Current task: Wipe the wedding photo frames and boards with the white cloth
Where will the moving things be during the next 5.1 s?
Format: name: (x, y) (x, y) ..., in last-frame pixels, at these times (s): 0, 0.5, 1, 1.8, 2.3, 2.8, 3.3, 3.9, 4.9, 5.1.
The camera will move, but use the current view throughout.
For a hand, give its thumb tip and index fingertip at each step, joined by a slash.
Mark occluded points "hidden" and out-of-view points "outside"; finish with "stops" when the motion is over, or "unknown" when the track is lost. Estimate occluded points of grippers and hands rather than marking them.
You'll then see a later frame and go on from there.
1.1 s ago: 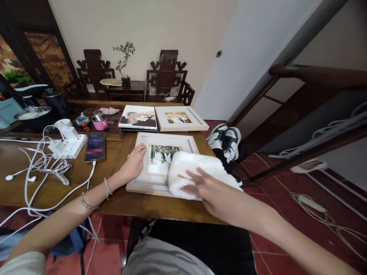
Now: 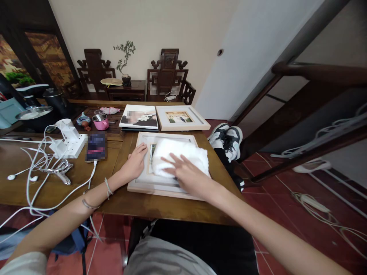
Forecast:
white fluffy cloth: (180, 157) (181, 161) (167, 136) (176, 171) (198, 178) (179, 174) (213, 156) (156, 130) (209, 155) (199, 139)
left hand: (140, 159)/(151, 150) (143, 157)/(151, 150) (149, 151)/(148, 139) (145, 150)/(149, 146) (148, 155)/(150, 149) (142, 158)/(150, 149) stops
right hand: (186, 177)/(161, 169) (187, 179)/(161, 177) (160, 148)/(147, 146) (178, 192)/(153, 187) (194, 206)/(171, 191) (178, 202)/(156, 192) (226, 178)/(198, 176) (151, 140)/(143, 141) (218, 174)/(190, 169) (196, 152)/(183, 146)

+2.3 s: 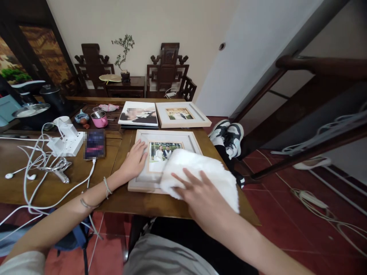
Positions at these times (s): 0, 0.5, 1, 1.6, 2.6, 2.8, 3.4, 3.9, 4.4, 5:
white fluffy cloth: (198, 176) (179, 172) (213, 154) (155, 127) (209, 153) (199, 136) (192, 148) (190, 169) (169, 137) (178, 148)
left hand: (147, 152)/(149, 146) (141, 156)/(149, 146) (140, 158)/(150, 148) (140, 157)/(149, 147) (140, 157)/(152, 147) (140, 157)/(152, 147) (140, 157)/(152, 148) (140, 156)/(151, 147) (145, 149)/(149, 138) (148, 149)/(150, 142)
right hand: (193, 204)/(170, 189) (178, 200)/(155, 190) (226, 175)/(198, 173) (150, 137)/(142, 138) (219, 171)/(190, 167) (196, 150)/(183, 143) (188, 164)/(170, 153) (195, 188)/(165, 186) (170, 152)/(150, 148) (178, 162)/(157, 158)

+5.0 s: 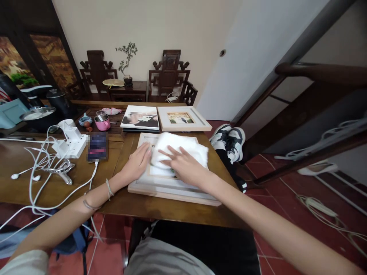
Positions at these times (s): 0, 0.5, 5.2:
white fluffy cloth: (179, 151) (182, 169) (230, 201)
wooden frame with green garden wedding photo: (170, 163) (170, 163) (206, 118)
wooden frame with golden-toned wedding photo: (181, 118) (181, 118) (152, 169)
left hand: (150, 152)/(152, 145) (151, 155)/(152, 148) (101, 187)/(101, 185)
right hand: (179, 165)/(159, 161) (185, 191)/(163, 186) (240, 129)/(241, 123)

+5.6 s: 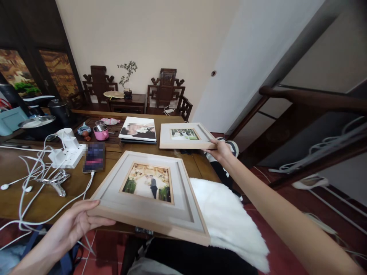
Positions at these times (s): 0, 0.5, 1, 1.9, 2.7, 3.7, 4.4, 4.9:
white fluffy cloth: (227, 218) (227, 218) (227, 218) (244, 178) (200, 150) (167, 149) (196, 153) (202, 152)
wooden frame with green garden wedding photo: (185, 134) (181, 133) (177, 130) stops
wooden frame with golden-toned wedding photo: (148, 183) (149, 181) (147, 180) (165, 175) stops
left hand: (99, 206)/(98, 203) (103, 202)/(103, 202) (104, 202)/(104, 201) (135, 200)/(138, 201) (144, 170)/(147, 156) (140, 172)/(155, 164) (139, 171)/(151, 163) (143, 169)/(149, 162)

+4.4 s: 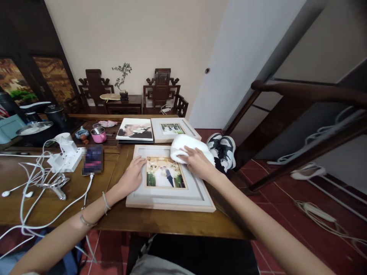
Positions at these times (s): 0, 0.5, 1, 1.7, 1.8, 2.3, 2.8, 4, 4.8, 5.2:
white fluffy cloth: (191, 150) (196, 149) (209, 191) (203, 178) (211, 192) (169, 186) (193, 157) (183, 161) (179, 155) (182, 188)
right hand: (191, 163)/(176, 156) (204, 160)/(184, 154) (220, 213)/(189, 202) (213, 199)/(187, 189) (221, 215)/(189, 201) (169, 207)/(152, 202) (200, 172)/(182, 163) (191, 178)/(169, 173) (184, 169)/(165, 164) (197, 214)/(162, 207)

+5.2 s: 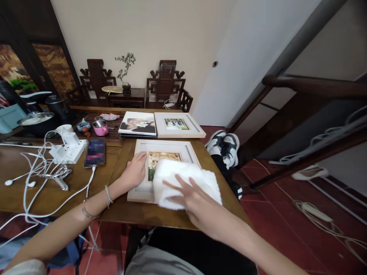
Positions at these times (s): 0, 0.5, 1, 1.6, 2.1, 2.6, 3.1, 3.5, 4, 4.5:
white fluffy cloth: (186, 183) (176, 160) (171, 151) (192, 179) (189, 183) (172, 137) (190, 144) (213, 178) (201, 158) (189, 188)
right hand: (199, 209)/(164, 201) (177, 178)/(157, 172) (167, 166)/(151, 160) (201, 203)/(170, 196) (189, 209)/(163, 197) (171, 153)/(155, 145) (194, 152)/(176, 150) (225, 197)/(191, 188) (209, 172)/(186, 166) (183, 212)/(160, 201)

